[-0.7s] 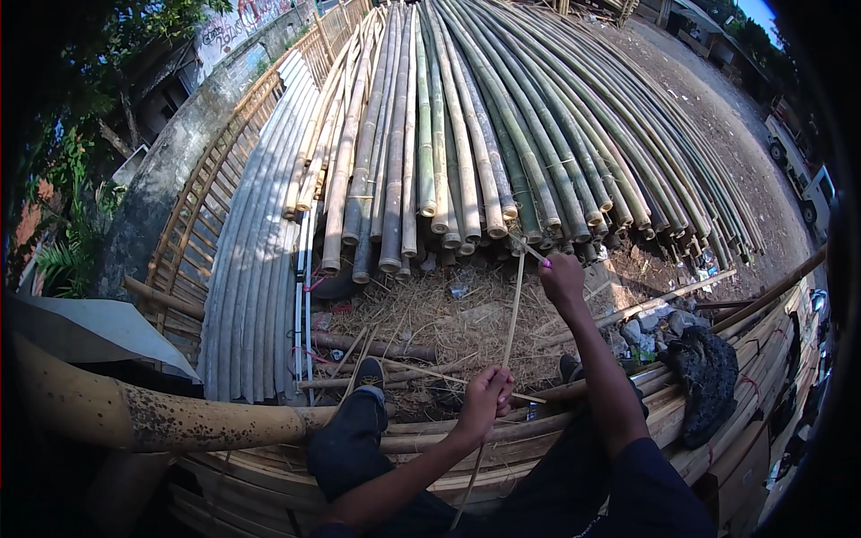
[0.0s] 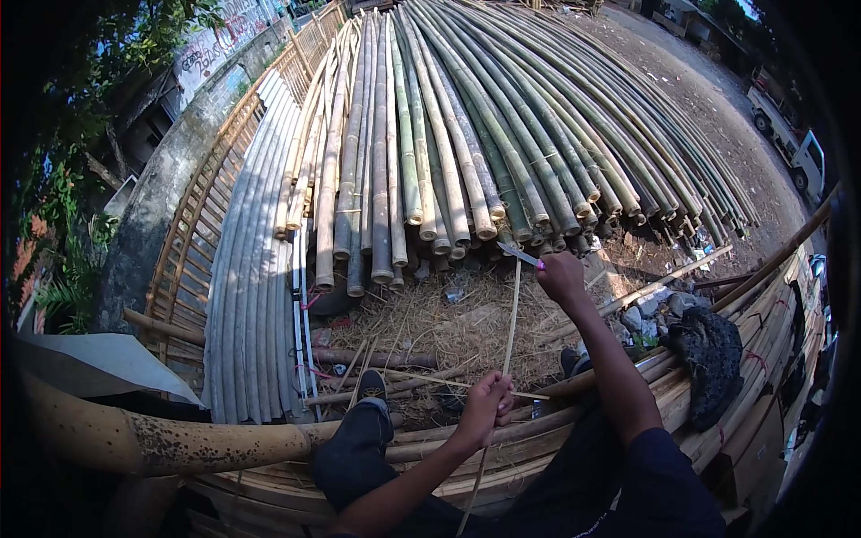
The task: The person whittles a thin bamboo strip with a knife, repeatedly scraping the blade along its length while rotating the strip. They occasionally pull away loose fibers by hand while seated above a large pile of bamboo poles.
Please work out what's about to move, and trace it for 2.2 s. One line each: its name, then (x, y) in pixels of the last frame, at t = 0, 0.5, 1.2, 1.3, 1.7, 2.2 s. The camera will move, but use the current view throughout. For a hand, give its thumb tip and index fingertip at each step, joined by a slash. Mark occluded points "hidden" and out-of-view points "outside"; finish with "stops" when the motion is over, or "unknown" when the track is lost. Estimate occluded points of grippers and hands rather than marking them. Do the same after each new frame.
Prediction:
thin bamboo strip: (502, 390) (479, 375) (485, 380) (499, 380) (478, 369) (520, 383)
knife with pink handle: (533, 261) (559, 261) (503, 289) (543, 258) (494, 328) (562, 241)
left hand: (505, 372)/(506, 382) (480, 349)/(491, 357) (488, 361)/(491, 366) (501, 368)/(502, 373) (480, 349)/(485, 358) (516, 378)/(521, 386)
right hand: (537, 265)/(543, 269) (557, 261)/(565, 269) (510, 294)/(519, 299) (536, 262)/(545, 273) (490, 330)/(504, 328) (552, 245)/(559, 256)

